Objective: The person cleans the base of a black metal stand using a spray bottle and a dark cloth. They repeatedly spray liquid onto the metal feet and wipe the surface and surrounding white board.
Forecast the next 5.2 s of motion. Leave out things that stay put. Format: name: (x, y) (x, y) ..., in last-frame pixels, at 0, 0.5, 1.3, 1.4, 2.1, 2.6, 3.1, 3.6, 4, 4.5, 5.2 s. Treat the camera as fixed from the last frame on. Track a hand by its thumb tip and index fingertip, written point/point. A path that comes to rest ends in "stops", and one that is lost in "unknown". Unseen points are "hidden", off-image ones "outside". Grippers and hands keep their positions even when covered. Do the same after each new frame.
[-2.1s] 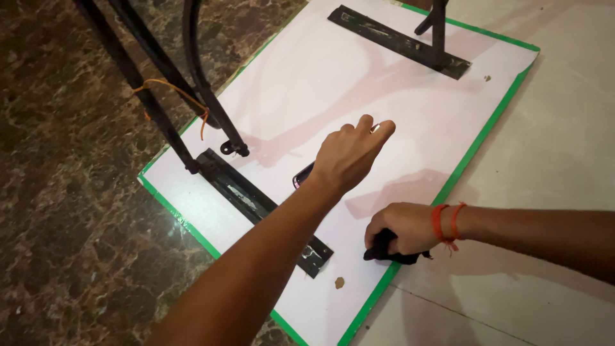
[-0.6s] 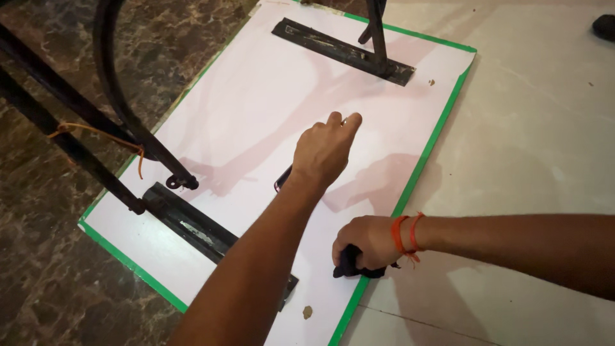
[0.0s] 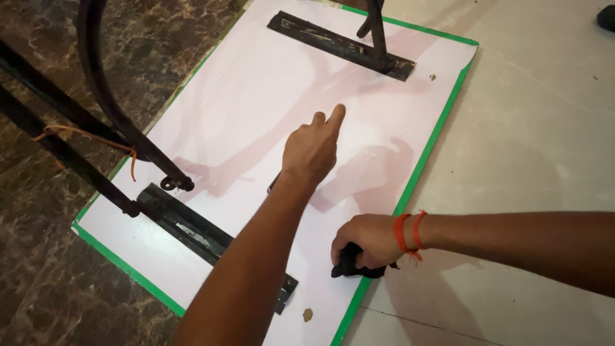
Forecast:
small dark spray bottle: (290, 167) (249, 161) (226, 172) (226, 174) (269, 218) (246, 265) (210, 318) (186, 324) (168, 329) (146, 335) (118, 324)
dark cloth: (355, 263) (354, 266) (352, 270) (351, 272) (354, 298) (358, 300) (356, 298) (346, 299) (333, 301) (314, 304) (203, 257)
left hand: (324, 138)/(334, 117) (280, 127)/(286, 105) (271, 142)/(266, 127) (273, 142)/(269, 129) (318, 202)/(326, 193) (295, 249)/(304, 236) (254, 303)/(263, 290) (217, 324)/(221, 310) (196, 317)/(197, 304) (169, 305)/(147, 278) (137, 290)/(97, 267)
right hand: (363, 264)/(341, 263) (363, 267)/(339, 267) (361, 269)/(338, 272) (360, 272)/(337, 274) (365, 296)/(342, 302) (367, 299)/(344, 304) (363, 298)/(339, 301) (347, 304)/(325, 302) (332, 305)/(309, 306) (312, 308)/(291, 306) (214, 259)/(191, 260)

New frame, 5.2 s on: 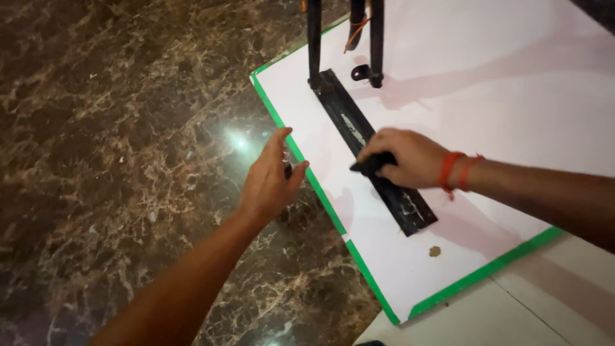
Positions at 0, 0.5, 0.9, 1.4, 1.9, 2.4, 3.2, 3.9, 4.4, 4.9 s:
small dark spray bottle: (283, 185) (247, 149) (240, 158) (256, 152) (428, 140) (478, 157) (467, 119) (414, 134) (444, 166) (426, 154)
dark cloth: (375, 164) (316, 143) (315, 140) (330, 193) (355, 225) (364, 248) (372, 271) (376, 280) (443, 256) (514, 231)
left hand: (307, 164)/(286, 128) (273, 139)/(238, 113) (263, 143)/(232, 126) (274, 137)/(241, 96) (447, 125)/(483, 55) (499, 162)/(544, 80) (497, 113)/(508, 41) (442, 126)/(431, 48) (463, 155)/(478, 75) (447, 142)/(455, 66)
right hand: (384, 171)/(362, 162) (327, 146)/(310, 142) (323, 141)/(309, 140) (343, 192)/(322, 194) (367, 229)/(348, 225) (374, 253)/(360, 248) (390, 282)/(364, 273) (392, 297)/(369, 279) (377, 290)/(364, 282) (389, 282)/(376, 277)

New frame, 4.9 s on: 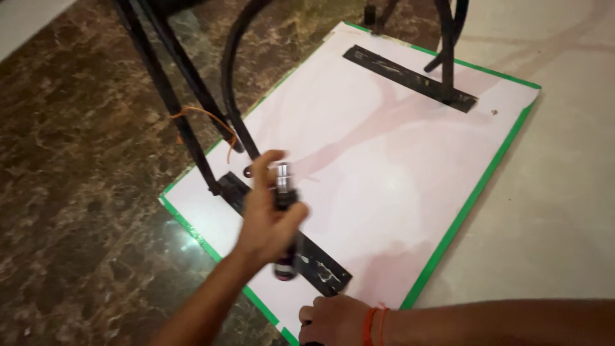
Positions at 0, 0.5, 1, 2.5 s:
small dark spray bottle: (284, 221) (197, 283) (181, 308) hidden
dark cloth: (403, 256) (446, 216) (452, 187) (402, 233)
left hand: (297, 207)/(281, 153) (211, 278)/(184, 247) (198, 300)/(174, 291) (207, 305)/(202, 289)
right hand: (321, 344)/(309, 343) (459, 223)/(432, 210) (457, 189)/(442, 177) (410, 241)/(389, 228)

